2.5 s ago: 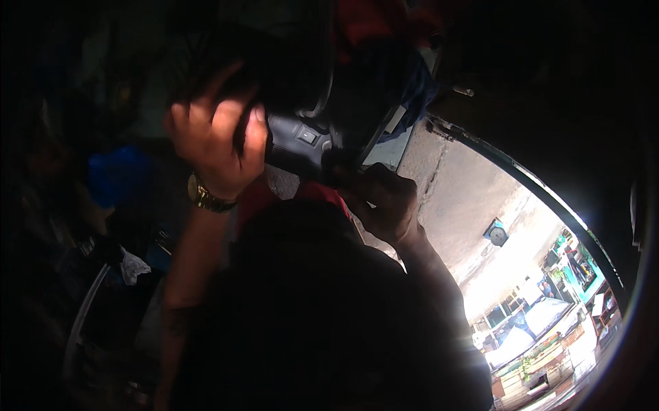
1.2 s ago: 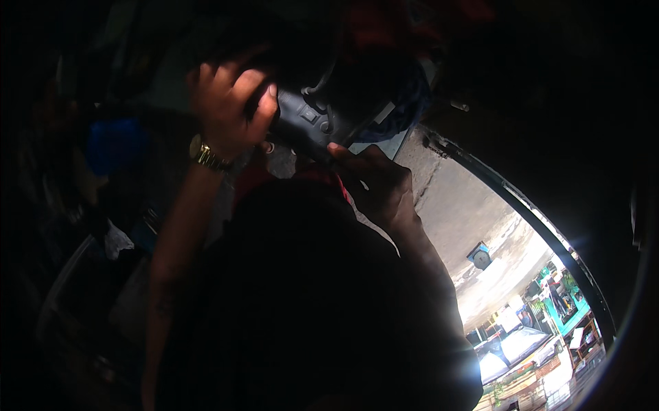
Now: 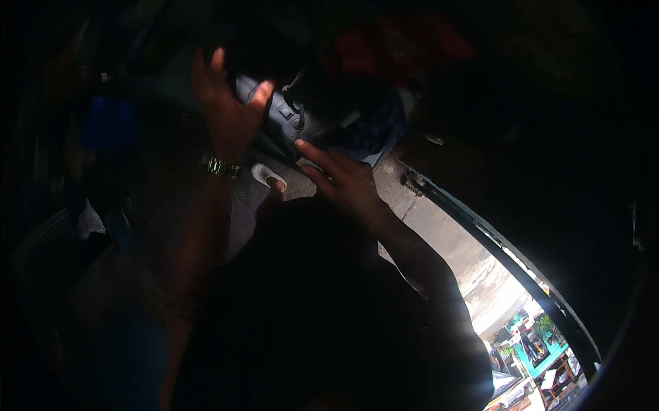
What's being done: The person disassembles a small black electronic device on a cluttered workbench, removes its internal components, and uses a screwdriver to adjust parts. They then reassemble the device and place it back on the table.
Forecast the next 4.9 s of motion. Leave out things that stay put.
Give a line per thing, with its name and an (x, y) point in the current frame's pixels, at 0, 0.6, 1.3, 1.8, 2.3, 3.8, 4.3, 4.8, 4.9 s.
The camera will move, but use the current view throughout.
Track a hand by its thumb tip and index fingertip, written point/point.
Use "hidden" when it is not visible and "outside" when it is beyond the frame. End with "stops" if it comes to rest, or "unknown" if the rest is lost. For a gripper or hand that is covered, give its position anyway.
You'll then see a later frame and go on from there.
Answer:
black box unit with power cord: (293, 87) (277, 89) (275, 93) (275, 89) (278, 86) (277, 87) (279, 87) (285, 85) (287, 83)
left hand: (265, 80)/(215, 51) (267, 82)/(217, 67) (261, 83)/(219, 65) (264, 78)/(222, 60) (267, 85)/(235, 64) (265, 84)/(230, 63) (269, 86)/(214, 74) (283, 82)/(218, 71) (284, 81)/(216, 72)
right hand: (307, 174)/(300, 143) (305, 170)/(294, 161) (303, 166)/(294, 162) (309, 161)/(296, 152) (314, 162)/(296, 146) (313, 161)/(296, 145) (311, 166)/(298, 146) (320, 152)/(310, 136) (322, 151)/(314, 135)

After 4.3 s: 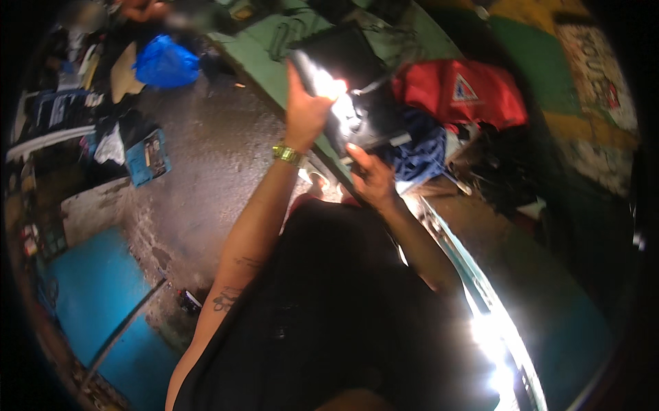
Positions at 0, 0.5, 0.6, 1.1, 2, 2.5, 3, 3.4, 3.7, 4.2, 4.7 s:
black box unit with power cord: (347, 90) (356, 91) (359, 90) stops
open black device with yellow transformer: (242, 12) (242, 12) (242, 12) (242, 12) (240, 11) (246, 4) outside outside outside outside outside
left hand: (341, 87)/(293, 57) (353, 87)/(297, 56) (355, 87)/(296, 56) (329, 114)/(310, 68) (236, 36)/(217, 10) (236, 1)/outside outside outside (102, 12)/outside (101, 12)/outside (117, 4)/outside
right hand: (349, 171)/(346, 149) (361, 161)/(359, 144) (363, 162)/(363, 144) (378, 169)/(393, 151) (379, 175)/(403, 165) (371, 168)/(390, 160) (326, 186)/(336, 183) (187, 3)/outside (143, 7)/outside (142, 17)/outside (138, 18)/outside

